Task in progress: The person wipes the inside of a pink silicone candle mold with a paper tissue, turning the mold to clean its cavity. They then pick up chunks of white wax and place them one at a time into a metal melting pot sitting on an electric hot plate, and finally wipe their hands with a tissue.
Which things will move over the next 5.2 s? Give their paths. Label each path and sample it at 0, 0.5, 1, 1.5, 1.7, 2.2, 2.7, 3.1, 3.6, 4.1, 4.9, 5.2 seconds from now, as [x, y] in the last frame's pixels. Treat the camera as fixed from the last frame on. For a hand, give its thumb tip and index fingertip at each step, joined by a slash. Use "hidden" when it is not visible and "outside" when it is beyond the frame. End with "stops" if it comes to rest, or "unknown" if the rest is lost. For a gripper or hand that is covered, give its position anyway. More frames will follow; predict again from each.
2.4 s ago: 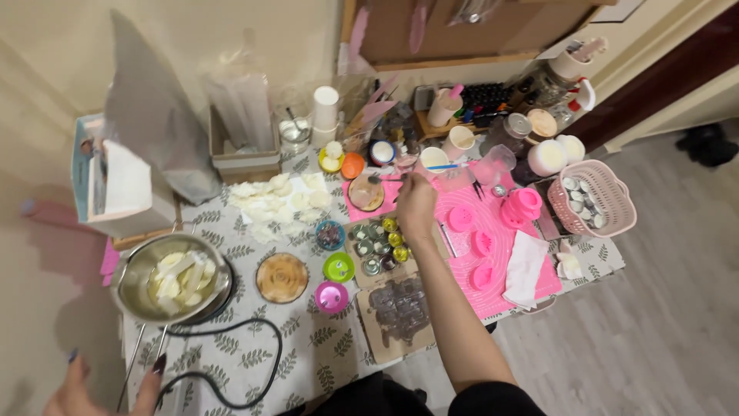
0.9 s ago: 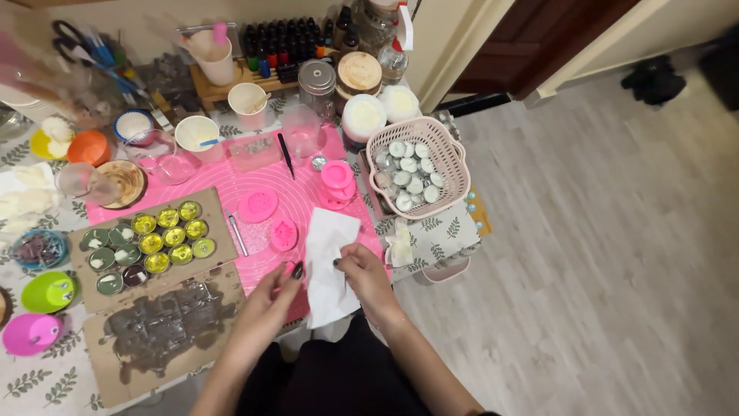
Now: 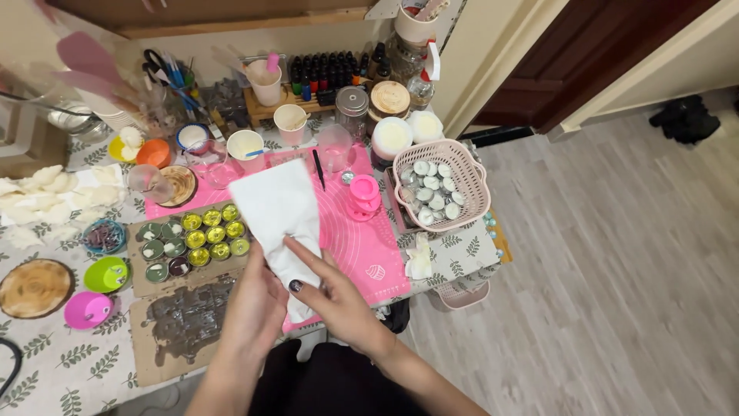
white paper tissue: [283, 225] [269, 289] [258, 311] [236, 317] [220, 316] [178, 321] [194, 318] [213, 316] [298, 303] [339, 291] stops
left hand: [254, 244]/[285, 233] [251, 301]/[269, 289] [244, 321]/[263, 306] [226, 324]/[242, 308] [210, 322]/[229, 308] [148, 317]/[200, 297] [171, 333]/[203, 318] [195, 327]/[226, 314] [284, 312]/[297, 304] [326, 299]/[336, 288] [311, 296]/[325, 290] [291, 287]/[318, 279]
right hand: [295, 291]/[288, 242] [298, 286]/[270, 289] [280, 308]/[256, 308] [255, 320]/[234, 313] [241, 326]/[218, 311] [208, 326]/[188, 299] [215, 319]/[189, 307] [246, 322]/[215, 309] [333, 313]/[306, 299] [380, 292]/[350, 286] [363, 275]/[346, 259] [352, 281]/[339, 270]

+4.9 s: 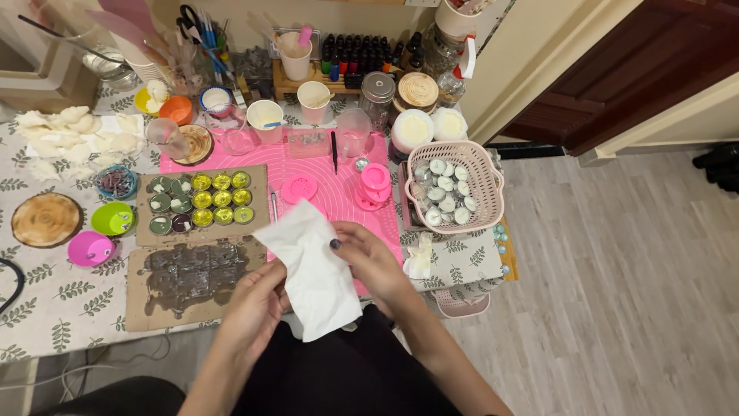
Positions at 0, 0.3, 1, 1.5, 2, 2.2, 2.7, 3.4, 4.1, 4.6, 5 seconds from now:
white paper tissue: [312, 270] [317, 268] [315, 285] [348, 254] [352, 242] stops
crumpled stained tissue: [418, 257] [418, 257] [418, 257] [418, 257] [415, 258] [408, 304] hidden hidden hidden hidden hidden
slim silver craft tool: [274, 207] [274, 207] [274, 207] [274, 207] [274, 207] [274, 207] [274, 207] [274, 207] [274, 207] [263, 190] [293, 144]
left hand: [283, 264]/[299, 262] [262, 250]/[293, 248] [300, 283]/[312, 288] [293, 270]/[295, 256] [280, 264]/[271, 245] [276, 257]/[267, 233] [172, 253]/[176, 241] [252, 245]/[245, 209] [131, 275]/[69, 254] [34, 271]/outside outside
right hand: [336, 251]/[323, 232] [324, 255]/[315, 243] [344, 261]/[331, 246] [364, 253]/[358, 245] [414, 274]/[423, 274] [415, 315]/[411, 310] [391, 324]/[393, 333] [284, 273]/[276, 235] [237, 236]/[247, 226] [260, 196]/[270, 195] [283, 156]/[291, 161]

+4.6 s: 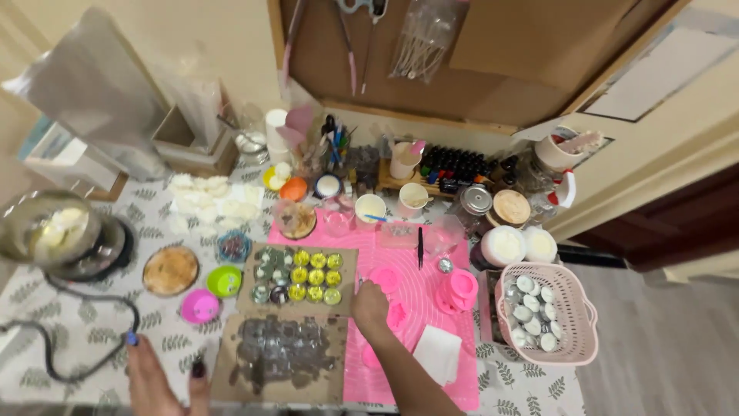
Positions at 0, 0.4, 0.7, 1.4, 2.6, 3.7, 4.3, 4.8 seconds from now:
slim silver craft tool: [359, 287] [407, 257] hidden hidden hidden hidden hidden hidden
metal melting pot with wire handle: [51, 229] [51, 229] [51, 229] [51, 229] [40, 235] [20, 227] [22, 227] outside
left hand: [202, 361]/[141, 338] [184, 274]/[141, 244] [204, 271]/[173, 238] [223, 333]/[252, 336] outside [21, 320]/outside [9, 324]/outside outside
right hand: [357, 293]/[365, 293] [400, 269]/[404, 274] [432, 175]/[433, 174] [425, 211]/[430, 207] [142, 351]/[152, 337] [59, 325]/[51, 329] [102, 326]/[100, 330] [358, 365]/[373, 363]

